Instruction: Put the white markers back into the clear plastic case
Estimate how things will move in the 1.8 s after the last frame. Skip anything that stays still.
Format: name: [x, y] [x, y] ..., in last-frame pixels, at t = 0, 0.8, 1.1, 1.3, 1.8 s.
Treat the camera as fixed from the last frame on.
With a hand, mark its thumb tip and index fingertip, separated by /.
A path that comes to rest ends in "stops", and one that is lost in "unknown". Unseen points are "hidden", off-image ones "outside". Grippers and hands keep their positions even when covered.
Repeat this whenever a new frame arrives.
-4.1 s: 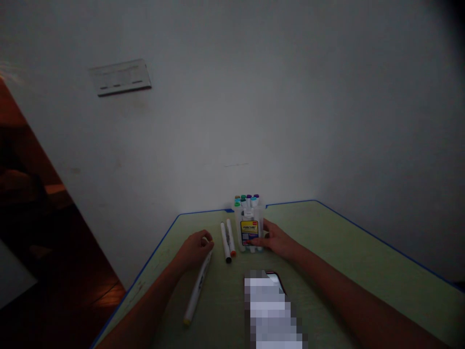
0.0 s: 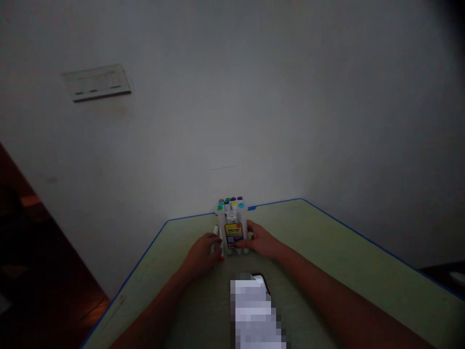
white marker with orange caps: [221, 243] [221, 243] [220, 246] [213, 249] [215, 250]
left hand: [220, 249]/[224, 243] [214, 260]/[226, 249] [214, 260]/[225, 253] [216, 262]/[226, 254] [219, 265]/[226, 256]

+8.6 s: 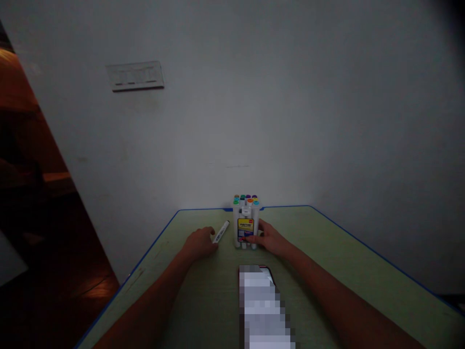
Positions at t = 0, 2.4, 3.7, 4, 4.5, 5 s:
clear plastic marker case: [246, 225] [241, 223] [247, 221] [250, 221] [260, 219] [264, 213]
white marker with black caps: [219, 235] [242, 206] hidden hidden hidden hidden
bunch of white markers: hidden [241, 217] [228, 228] [223, 230] [217, 231] [218, 241]
left hand: [214, 244]/[215, 236] [235, 196]/[232, 191] [216, 223]/[217, 225] [211, 222]/[210, 224] [203, 221]/[200, 222] [206, 226]/[202, 225]
right hand: [246, 239]/[244, 224] [244, 237]/[246, 219] [267, 224]/[254, 207] [268, 226]/[258, 208] [276, 226]/[270, 210] [271, 224]/[274, 208]

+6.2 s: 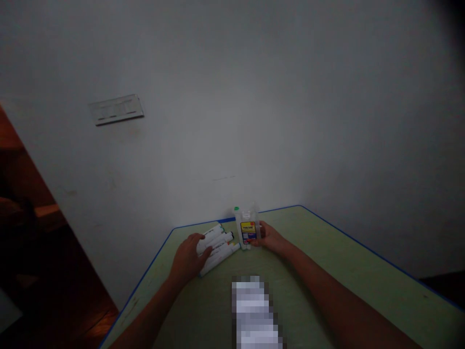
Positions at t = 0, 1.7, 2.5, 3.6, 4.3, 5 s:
white marker with green caps: [239, 228] [237, 227] [210, 200] [209, 226] [207, 235] hidden
left hand: [209, 248]/[205, 240] [238, 206]/[240, 210] [189, 193]/[191, 193] [187, 231]/[186, 230] [192, 235]/[190, 234] [199, 245]/[198, 242]

